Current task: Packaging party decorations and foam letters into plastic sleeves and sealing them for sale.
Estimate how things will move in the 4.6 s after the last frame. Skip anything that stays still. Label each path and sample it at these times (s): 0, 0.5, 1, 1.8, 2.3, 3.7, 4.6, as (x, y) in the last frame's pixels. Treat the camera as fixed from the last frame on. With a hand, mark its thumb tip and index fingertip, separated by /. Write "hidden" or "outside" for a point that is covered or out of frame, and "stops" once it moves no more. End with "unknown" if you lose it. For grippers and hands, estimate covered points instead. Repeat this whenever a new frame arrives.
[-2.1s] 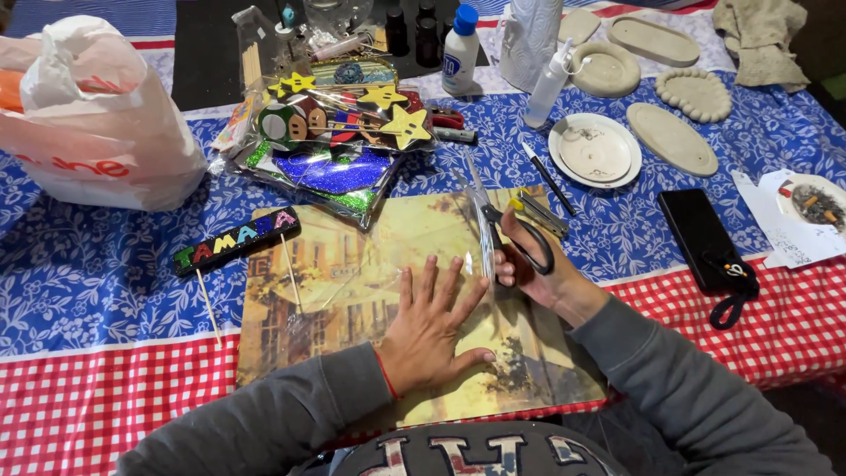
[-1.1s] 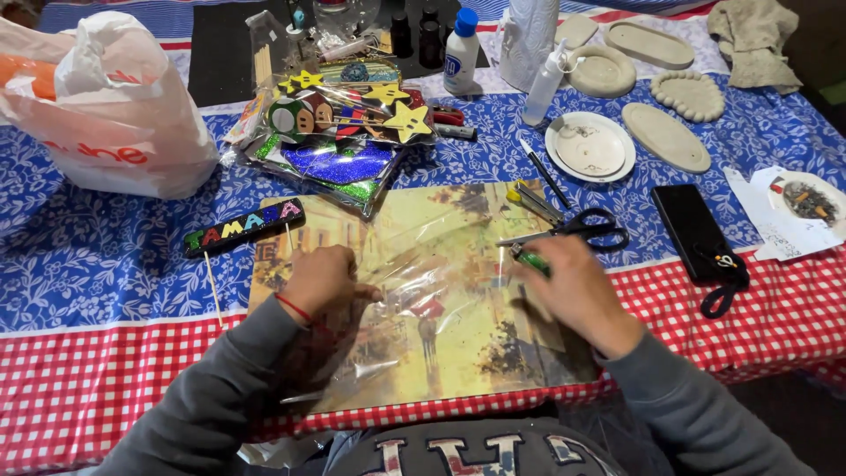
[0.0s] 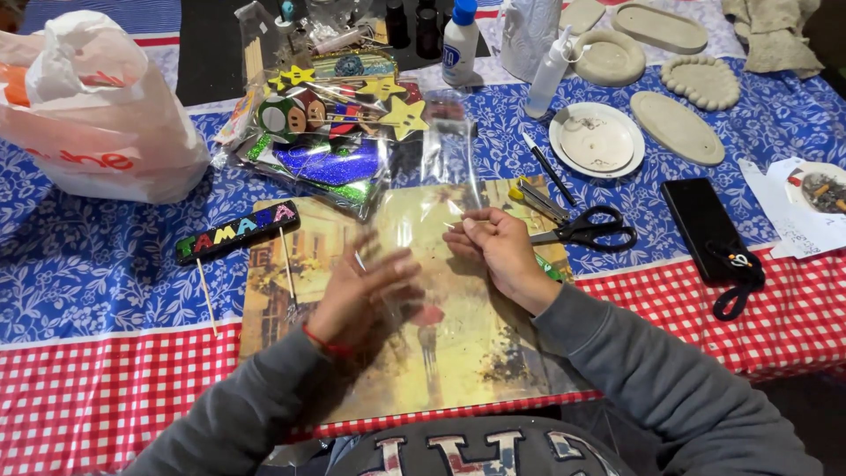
clear plastic sleeve: (426, 231) (408, 228) (396, 224) (420, 248) (411, 256) (411, 280) (398, 293)
green lighter: (549, 270) (542, 268) (535, 267) (482, 306) (506, 309) (502, 314) (521, 302)
left hand: (400, 265)/(379, 234) (408, 295)/(412, 269) (396, 298)/(400, 264) (415, 326)/(419, 283) (429, 340)/(422, 276) (446, 341)/(412, 259) (435, 328)/(390, 245)
right hand: (468, 222)/(462, 217) (483, 254)/(484, 228) (532, 276)/(532, 260) (444, 316)/(468, 299) (517, 274)/(491, 283) (458, 336)/(489, 326) (532, 267)/(503, 289)

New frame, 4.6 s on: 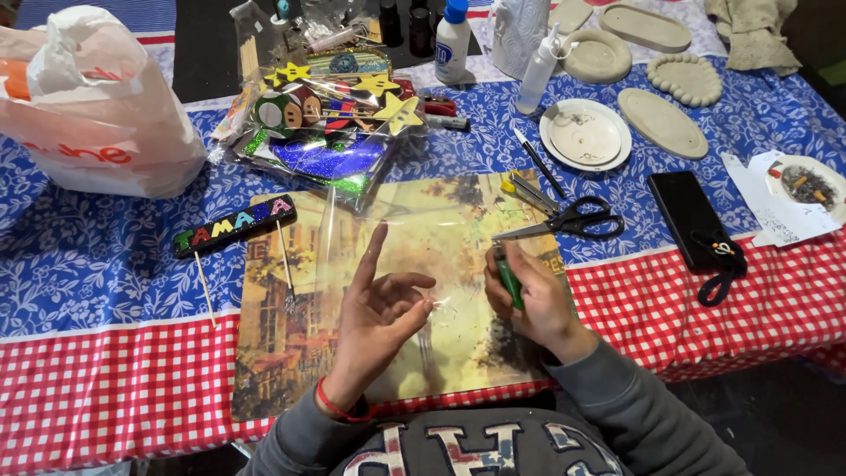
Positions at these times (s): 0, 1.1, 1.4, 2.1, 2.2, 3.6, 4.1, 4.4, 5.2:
clear plastic sleeve: (390, 271) (391, 274) (392, 274) (391, 275) (391, 275) (426, 266) (423, 252) (435, 242) (432, 239)
green lighter: (509, 278) (484, 305) (482, 326) (481, 315) (478, 332) (501, 247) (509, 255) (513, 267) (516, 228)
left hand: (426, 304)/(381, 225) (428, 306)/(387, 234) (427, 310)/(389, 235) (425, 310)/(389, 235) (424, 309)/(386, 235) (304, 368)/(317, 345) (439, 122)/(455, 99) (455, 86)/(446, 102) (459, 60)/(454, 76)
right hand: (520, 243)/(492, 266) (479, 283)/(474, 282) (474, 313)/(467, 311) (476, 296)/(471, 293) (472, 313)/(468, 311) (458, 263)/(491, 262) (469, 272)/(501, 273) (477, 280)/(510, 282) (511, 239)/(494, 222)

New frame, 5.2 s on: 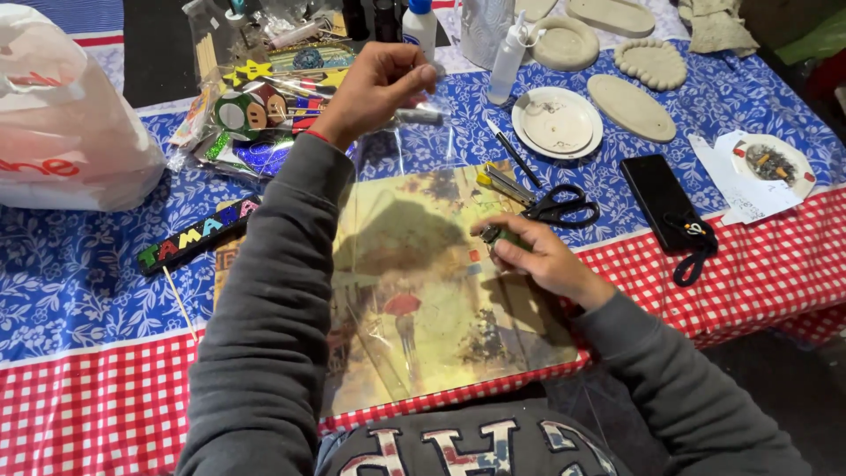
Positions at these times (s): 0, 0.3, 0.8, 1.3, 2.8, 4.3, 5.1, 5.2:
green lighter: (500, 237) (503, 224) (523, 257) (507, 237) (501, 245) (488, 190) (504, 252) (502, 240)
right hand: (495, 248)/(478, 231) (507, 220)/(488, 214) (510, 254)/(505, 253) (494, 229)/(495, 227) (487, 241)/(489, 240) (474, 178)/(476, 176) (492, 251)/(494, 251) (490, 234)/(491, 234)

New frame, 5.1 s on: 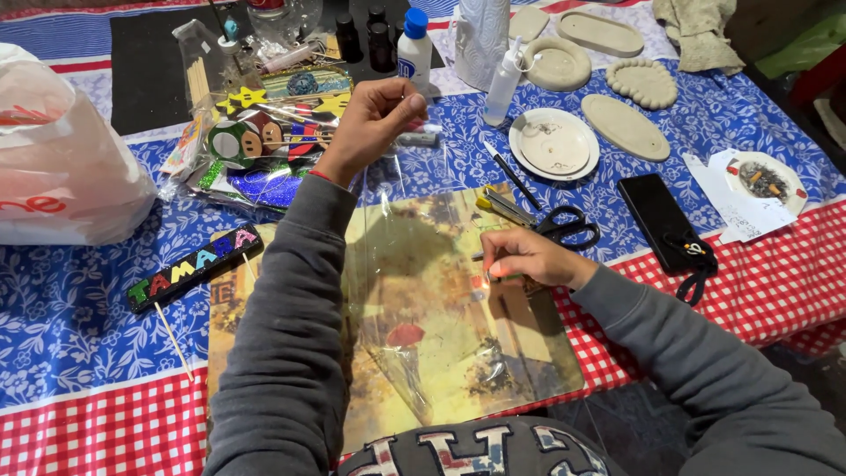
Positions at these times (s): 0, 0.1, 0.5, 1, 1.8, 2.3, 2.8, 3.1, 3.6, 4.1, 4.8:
green lighter: (505, 272) (503, 261) (494, 243) (503, 247) (513, 303) (503, 211) (502, 214) (503, 219) (502, 229) (496, 201) (492, 189)
left hand: (422, 98)/(423, 116) (424, 100)/(423, 117) (424, 99)/(422, 116) (421, 97)/(422, 115) (413, 96)/(414, 112) (441, 117)/(440, 131) (445, 125)/(441, 143) stops
right hand: (493, 272)/(495, 271) (491, 255)/(492, 255) (483, 232)/(483, 232) (483, 264)/(481, 254) (479, 320)/(506, 316) (505, 233)/(495, 235) (489, 202)/(481, 200) (491, 209)/(489, 208) (487, 223)/(487, 218) (481, 190)/(480, 186) (477, 178)/(477, 175)

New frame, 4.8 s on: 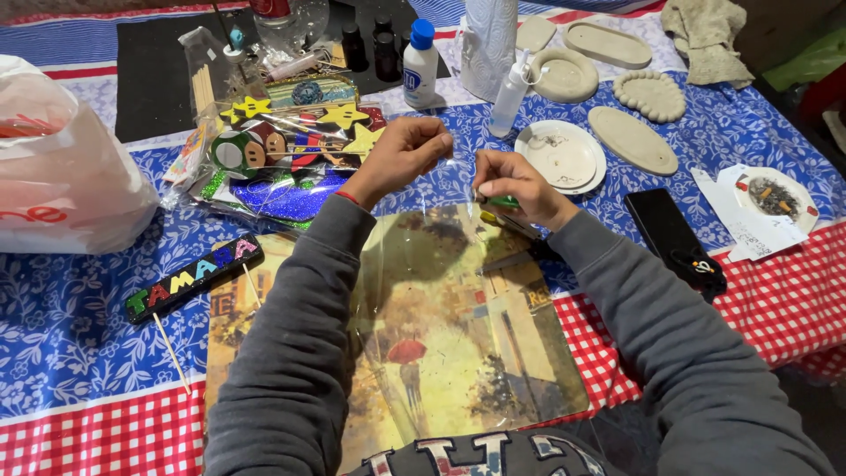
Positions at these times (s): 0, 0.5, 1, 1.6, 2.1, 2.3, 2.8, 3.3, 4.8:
clear plastic sleeve: (423, 296) (421, 297) (421, 297) (421, 296) (421, 296) (420, 296) (421, 296) (420, 297) (338, 270)
green lighter: (498, 201) (490, 145) (489, 161) (490, 161) (500, 195) (494, 172) (498, 195) (490, 157) (592, 262)
left hand: (452, 139)/(446, 157) (453, 141)/(447, 159) (452, 140)/(442, 158) (450, 138)/(441, 157) (448, 135)/(439, 155) (447, 138)/(438, 157) (447, 136)/(440, 153) (448, 136)/(440, 155) (361, 91)/(368, 114)
right hand: (483, 190)/(483, 187) (480, 128)/(479, 125) (480, 145)/(479, 142) (481, 145)/(480, 142) (483, 186)/(484, 185) (483, 162)/(482, 159) (481, 186)/(483, 185) (481, 139)/(483, 137) (547, 277)/(564, 280)

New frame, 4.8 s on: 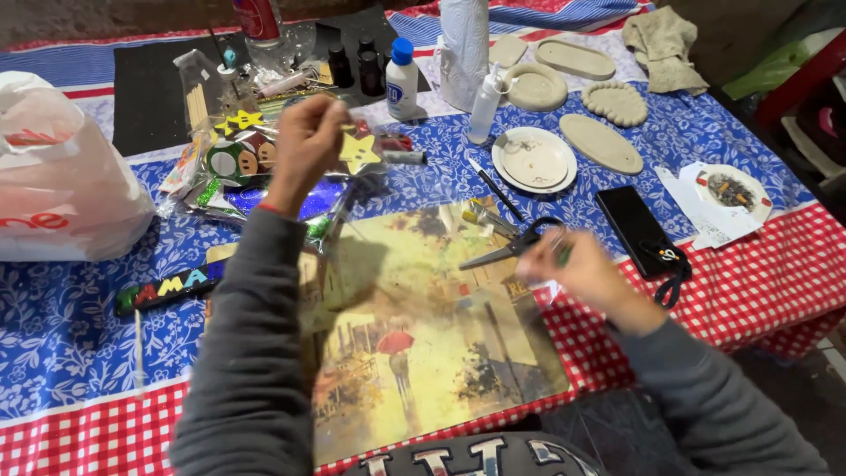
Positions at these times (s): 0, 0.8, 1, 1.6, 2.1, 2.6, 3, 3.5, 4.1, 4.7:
clear plastic sleeve: (324, 271) (365, 320) (371, 315) (385, 312) (378, 311) stops
green lighter: (562, 254) (398, 162) (472, 141) (467, 178) (457, 186) (464, 189) (500, 172) (459, 207) (449, 245) (468, 187)
left hand: (341, 103)/(349, 125) (388, 249)/(359, 173) (373, 209)/(389, 202) (359, 215)/(365, 211) (422, 202)/(409, 192) (424, 187)/(415, 187) (425, 182)/(414, 182) (428, 185)/(412, 183) (423, 182)/(409, 191) (424, 184)/(412, 194)
right hand: (522, 270)/(537, 272) (370, 198)/(393, 180) (433, 191)/(458, 169) (448, 205)/(453, 194) (429, 207)/(455, 199) (434, 197)/(454, 201) (472, 188)/(491, 188) (431, 221)/(431, 214) (427, 264)/(426, 255) (451, 190)/(441, 191)

